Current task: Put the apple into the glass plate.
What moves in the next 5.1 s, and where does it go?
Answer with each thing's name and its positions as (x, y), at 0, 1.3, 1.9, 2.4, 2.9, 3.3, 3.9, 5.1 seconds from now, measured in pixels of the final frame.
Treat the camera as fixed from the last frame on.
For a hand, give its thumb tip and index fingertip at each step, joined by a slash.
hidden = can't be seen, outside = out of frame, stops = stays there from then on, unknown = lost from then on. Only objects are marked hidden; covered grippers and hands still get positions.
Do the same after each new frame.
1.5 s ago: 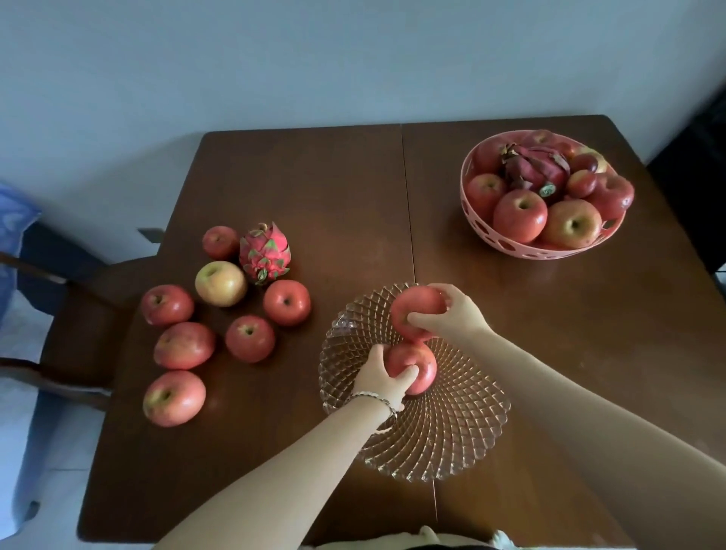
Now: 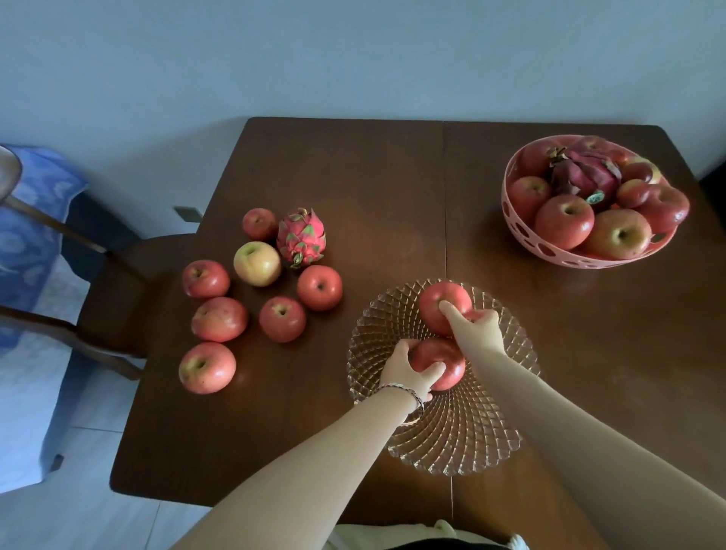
red apple: (282, 319) (282, 319) (324, 312) (501, 333) (485, 345) (474, 344) (474, 345) (505, 346)
red apple: (320, 288) (320, 288) (320, 288) (320, 288) (320, 288) (320, 288) (323, 293) (495, 400)
left hand: (441, 363)/(421, 342) (438, 359)/(408, 342) (347, 324)/(317, 290) (438, 350)/(407, 326) (437, 350)/(416, 309) (406, 314)/(377, 285) (325, 319)/(329, 278) (444, 377)/(420, 334)
right hand: (441, 303)/(463, 316) (441, 307)/(463, 309) (425, 326)/(437, 281) (479, 363)/(498, 307) (473, 380)/(482, 319) (436, 383)/(461, 301) (435, 374)/(464, 303) (480, 432)/(491, 358)

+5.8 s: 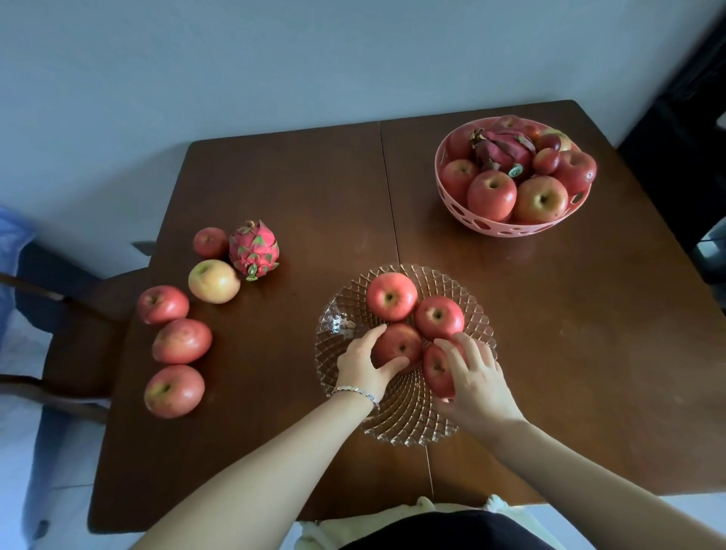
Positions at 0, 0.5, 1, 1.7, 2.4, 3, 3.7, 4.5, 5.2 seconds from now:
red apple: (447, 369) (450, 363) (457, 354) (456, 352) (450, 368) (453, 356) (447, 354) (462, 349) (462, 349)
large red-yellow apple: (174, 391) (174, 391) (174, 391) (174, 391) (174, 391) (174, 391) (174, 391) (210, 383) (394, 398)
red apple: (181, 340) (181, 340) (181, 340) (181, 340) (181, 340) (181, 340) (181, 340) (181, 340) (230, 341)
left hand: (406, 357)/(385, 323) (405, 350)/(385, 333) (417, 353)/(391, 342) (414, 350)/(390, 336) (412, 351)/(390, 337) (413, 352)/(389, 336) (399, 345)/(372, 321) (232, 379)/(220, 365) (241, 363)/(246, 322)
right hand: (440, 420)/(437, 348) (445, 411)/(451, 339) (432, 384)/(474, 334) (448, 334)/(474, 333) (433, 348)/(446, 326) (437, 393)/(440, 319) (410, 371)/(419, 314) (199, 428)/(214, 342) (390, 427)/(390, 362)

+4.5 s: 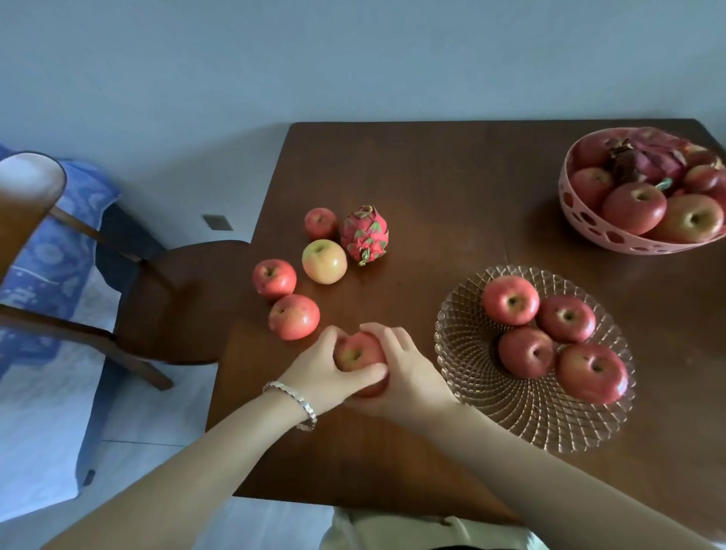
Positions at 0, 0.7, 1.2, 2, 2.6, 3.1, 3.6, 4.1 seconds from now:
large red-yellow apple: (361, 362) (554, 405) (548, 409) (552, 410) (571, 419) stops
red apple: (294, 316) (353, 323) (486, 379) (500, 381) (504, 397) (502, 398) (504, 400) (506, 405)
red apple: (273, 278) (273, 278) (273, 278) (273, 278) (273, 278) (278, 275) (416, 327) (483, 346)
left hand: (383, 361)/(358, 345) (364, 346)/(371, 306) (493, 400)/(505, 348) (530, 412)/(510, 351) (416, 324)/(413, 293) (288, 304)/(283, 256) (442, 353)/(413, 302) (508, 360)/(479, 315)
right hand: (344, 405)/(357, 322) (537, 434)/(538, 367) (536, 448)/(534, 378) (543, 441)/(543, 379) (497, 414)/(486, 362) (497, 416)/(479, 359) (501, 430)/(487, 374) (517, 449)/(510, 404)

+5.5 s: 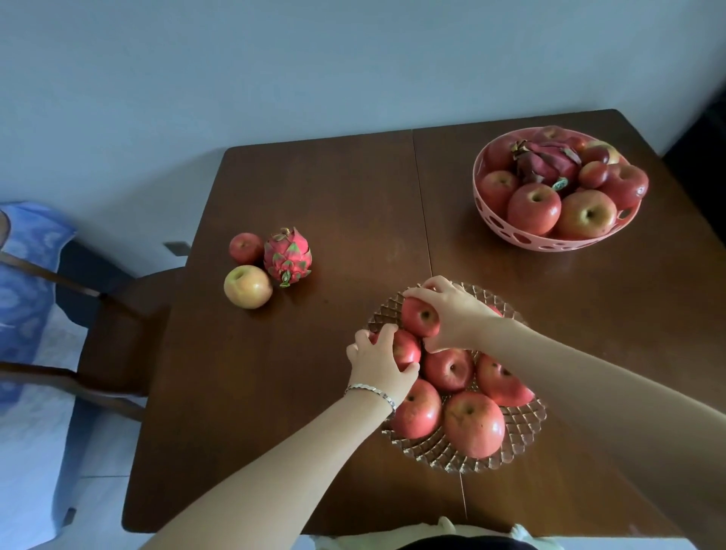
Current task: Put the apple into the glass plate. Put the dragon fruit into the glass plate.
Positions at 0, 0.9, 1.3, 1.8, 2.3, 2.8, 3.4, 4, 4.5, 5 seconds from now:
small red apple: (246, 248) (240, 245) (250, 253) (360, 268) (511, 301) (435, 322) (432, 326) stops
yellow apple: (247, 287) (249, 282) (255, 286) (296, 292) (443, 372) (438, 377) (457, 384) (457, 385) (474, 383) (474, 383)
pink dragon fruit with green tips: (287, 256) (287, 256) (287, 256) (287, 256) (287, 256) (287, 256) (287, 256) (287, 256) (287, 254) (310, 246)
left hand: (413, 359)/(396, 324) (264, 289)/(239, 264) (265, 292)/(243, 266) (309, 303)/(290, 260) (461, 396)/(449, 323) (464, 404)/(435, 336) (481, 420)/(465, 342) (457, 375)/(443, 367) (329, 270)/(289, 239) (336, 238)/(297, 229)
right hand: (424, 347)/(400, 293) (246, 241)/(221, 221) (250, 258)/(224, 235) (333, 293)/(332, 241) (475, 321)/(500, 275) (423, 321)/(417, 289) (419, 325)/(412, 302) (457, 363)/(461, 367) (441, 269)/(441, 269) (423, 251)/(419, 247)

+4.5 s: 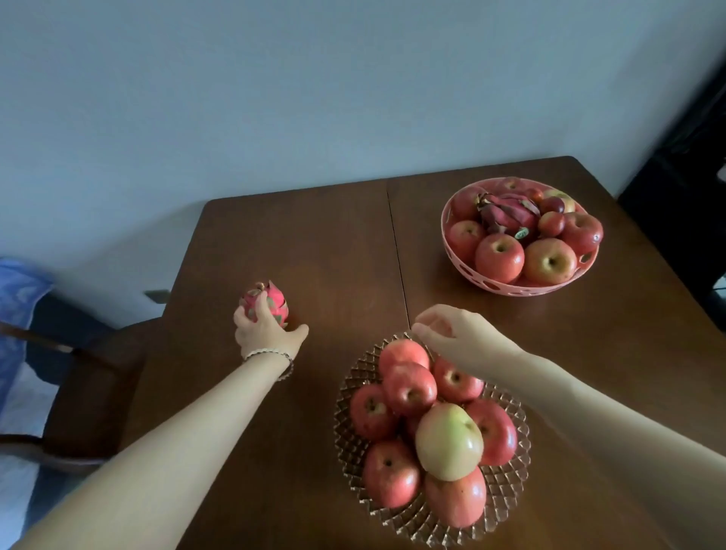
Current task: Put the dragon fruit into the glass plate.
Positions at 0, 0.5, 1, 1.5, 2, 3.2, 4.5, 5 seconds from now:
yellow apple: (448, 441) (448, 441) (448, 441) (437, 437) (431, 443) (361, 253) stops
pink dragon fruit with green tips: (264, 306) (288, 296) (487, 330) (506, 375) (469, 384) (472, 385) (397, 229) (392, 211)
glass plate: (431, 440) (431, 440) (431, 440) (431, 440) (431, 440) (430, 430) (370, 266) (370, 263)
left hand: (304, 324)/(264, 294) (310, 291)/(273, 283) (491, 400)/(459, 313) (448, 466)/(469, 408) (458, 477)/(456, 418) (399, 389)/(336, 392) (325, 223)/(319, 241) (350, 224)/(339, 232)
right hand: (409, 324)/(411, 322) (394, 303)/(390, 299) (470, 325)/(486, 310) (495, 373)/(509, 359) (448, 380)/(475, 368) (480, 366)/(477, 360) (404, 200)/(407, 225) (414, 219)/(429, 221)

